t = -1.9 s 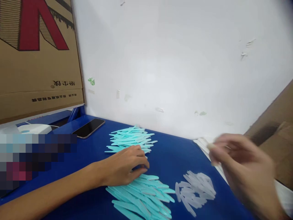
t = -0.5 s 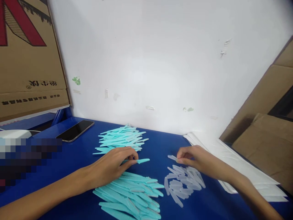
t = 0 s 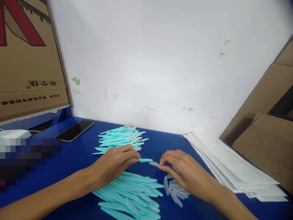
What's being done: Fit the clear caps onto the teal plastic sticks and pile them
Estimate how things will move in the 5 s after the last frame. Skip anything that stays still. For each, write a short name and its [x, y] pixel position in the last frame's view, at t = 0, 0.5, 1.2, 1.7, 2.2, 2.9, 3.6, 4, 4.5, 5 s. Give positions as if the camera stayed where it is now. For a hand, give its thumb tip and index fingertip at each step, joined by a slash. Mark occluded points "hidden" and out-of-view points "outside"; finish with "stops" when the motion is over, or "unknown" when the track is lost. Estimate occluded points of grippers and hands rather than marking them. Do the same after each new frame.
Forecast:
teal plastic stick: [139, 160] [139, 159] [140, 163] [142, 169] [125, 141] hidden hidden hidden hidden hidden
clear plastic cap: [156, 164] [156, 161] [153, 166] [151, 170] [137, 139] hidden hidden hidden hidden hidden
teal plastic stick: hidden hidden hidden hidden hidden [133, 175] [137, 162] [137, 160] [139, 161] [141, 164]
clear plastic cap: hidden hidden hidden hidden hidden [178, 167] [170, 154] [167, 156] [161, 161] [155, 165]
left hand: [136, 159]/[141, 160] [135, 157]/[140, 158] [136, 163]/[142, 163] [137, 169]/[148, 166] [122, 144]/[134, 139] [135, 177]/[140, 176] [136, 162]/[140, 166] [135, 159]/[141, 161] [137, 160]/[142, 162] [136, 165]/[146, 162]
right hand: [163, 166]/[162, 169] [164, 163]/[162, 166] [161, 167]/[159, 170] [161, 168]/[157, 173] [168, 160]/[164, 158] [179, 165]/[177, 168] [174, 156]/[165, 143] [168, 158]/[168, 155] [161, 161]/[170, 163] [157, 166]/[160, 169]

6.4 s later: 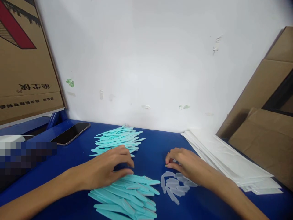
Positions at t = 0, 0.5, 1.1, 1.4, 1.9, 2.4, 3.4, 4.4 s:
teal plastic stick: hidden [133, 177] [134, 171] [135, 159] [135, 157] [136, 156] [118, 139] hidden
clear plastic cap: [170, 165] [167, 157] [165, 161] [160, 154] [156, 156] [159, 151] [131, 136] hidden
clear plastic cap: hidden hidden hidden hidden hidden hidden [174, 160] [164, 155]
left hand: [131, 171]/[133, 171] [135, 174]/[134, 179] [135, 167]/[133, 173] [133, 156]/[130, 162] [133, 154]/[131, 160] [134, 155]/[131, 161] [117, 139]/[120, 141] [132, 164]/[133, 170]
right hand: [168, 164]/[169, 168] [166, 156]/[165, 159] [162, 156]/[159, 158] [161, 151]/[162, 157] [160, 151]/[161, 157] [161, 149]/[162, 155] [173, 153]/[171, 156] [166, 155]/[164, 155]

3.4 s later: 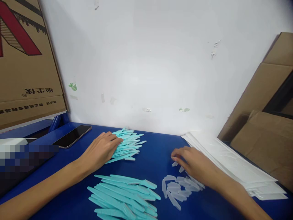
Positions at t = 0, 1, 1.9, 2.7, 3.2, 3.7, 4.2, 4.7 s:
teal plastic stick: hidden [129, 169] [133, 175] [121, 156] [124, 171] stops
clear plastic cap: [175, 163] [165, 158] [144, 176] [132, 154] [136, 170] stops
teal plastic stick: hidden hidden hidden hidden [133, 181] [135, 177] [132, 168] [131, 164]
clear plastic cap: hidden hidden hidden hidden [167, 174] [168, 170] [164, 166] [157, 163]
left hand: [118, 142]/[121, 143] [133, 168]/[134, 173] [135, 177]/[147, 163] [127, 154]/[135, 150] [131, 180]/[134, 183] [133, 176]/[134, 180] [133, 170]/[135, 171] [134, 166]/[138, 165]
right hand: [174, 157]/[172, 159] [167, 158]/[165, 158] [153, 180]/[143, 175] [166, 163]/[162, 165] [166, 174]/[167, 176] [167, 164]/[168, 172] [166, 164]/[168, 168] [158, 167]/[155, 161]

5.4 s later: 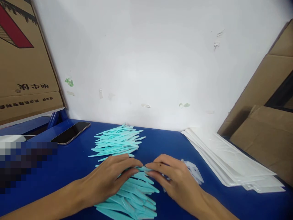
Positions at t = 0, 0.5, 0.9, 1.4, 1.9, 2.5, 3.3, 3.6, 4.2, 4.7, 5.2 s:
teal plastic stick: [122, 166] [122, 166] [119, 165] [120, 160] hidden hidden hidden [116, 162] stops
clear plastic cap: [135, 166] [135, 166] [134, 165] [133, 158] [132, 158] [132, 158] [132, 158] [132, 158] hidden hidden hidden
teal plastic stick: [134, 168] [126, 145] hidden hidden hidden hidden hidden hidden hidden hidden hidden
clear plastic cap: [146, 169] [139, 144] hidden hidden hidden hidden hidden hidden hidden hidden hidden
teal plastic stick: hidden hidden hidden hidden [134, 174] [134, 158] [136, 164] [119, 141] hidden hidden hidden
clear plastic cap: [163, 183] [163, 183] [163, 183] [163, 183] [158, 181] [159, 159] [151, 165] [131, 139] hidden hidden hidden
teal plastic stick: hidden hidden hidden [135, 173] [135, 173] [135, 173] [135, 173] [135, 173] [135, 173] [133, 169] [135, 161]
clear plastic cap: hidden hidden hidden hidden hidden hidden hidden hidden [172, 180] [167, 172] [162, 156]
left hand: [136, 170]/[144, 164] [127, 148]/[133, 145] [127, 159]/[131, 149] [128, 164]/[131, 163] [131, 174]/[131, 175] [130, 159]/[131, 161] [133, 164]/[137, 164] [122, 142]/[123, 143] [130, 175]/[131, 175] [130, 168]/[128, 171] [130, 161]/[130, 163]
right hand: [150, 170]/[144, 166] [156, 162]/[149, 152] [158, 159]/[152, 159] [164, 167]/[163, 168] [161, 179]/[160, 179] [161, 161]/[161, 161] [154, 169]/[150, 165] [159, 159]/[155, 155] [171, 182]/[169, 179] [165, 169]/[166, 171] [168, 158]/[157, 158]

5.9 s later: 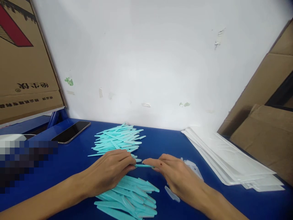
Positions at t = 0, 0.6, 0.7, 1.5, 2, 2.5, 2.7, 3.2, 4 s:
teal plastic stick: [136, 165] [120, 150] [121, 152] hidden hidden hidden hidden hidden hidden
clear plastic cap: [150, 166] [132, 162] [133, 166] hidden hidden hidden hidden hidden hidden
teal plastic stick: hidden [137, 181] [137, 181] [137, 181] [136, 177] [136, 160] stops
clear plastic cap: [172, 194] [172, 194] [171, 196] [172, 200] [162, 178] [161, 160] [163, 172] [167, 198] [162, 179]
left hand: [133, 166]/[136, 167] [119, 139]/[119, 141] [120, 142]/[122, 141] [129, 177]/[134, 175] [129, 177]/[128, 180] [129, 161]/[131, 163] stops
right hand: [160, 168]/[144, 161] [170, 187]/[169, 177] [170, 195]/[169, 182] [164, 215]/[167, 204] [159, 176]/[162, 182] [165, 159]/[159, 161] [170, 162]/[155, 155] [167, 207]/[164, 196] [163, 180]/[164, 179]

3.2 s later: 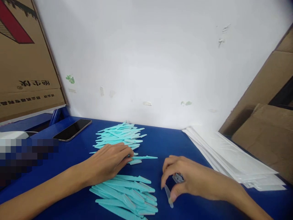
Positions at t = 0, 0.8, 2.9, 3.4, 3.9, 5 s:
clear plastic cap: [168, 196] [163, 177] hidden hidden [173, 171] [152, 156]
left hand: [129, 157]/[131, 160] [129, 157]/[131, 160] [133, 159]/[131, 160] [131, 159]/[131, 161] [131, 157]/[132, 159] [133, 158]/[138, 158]
right hand: [168, 205]/[165, 194] [163, 178]/[165, 177] unknown

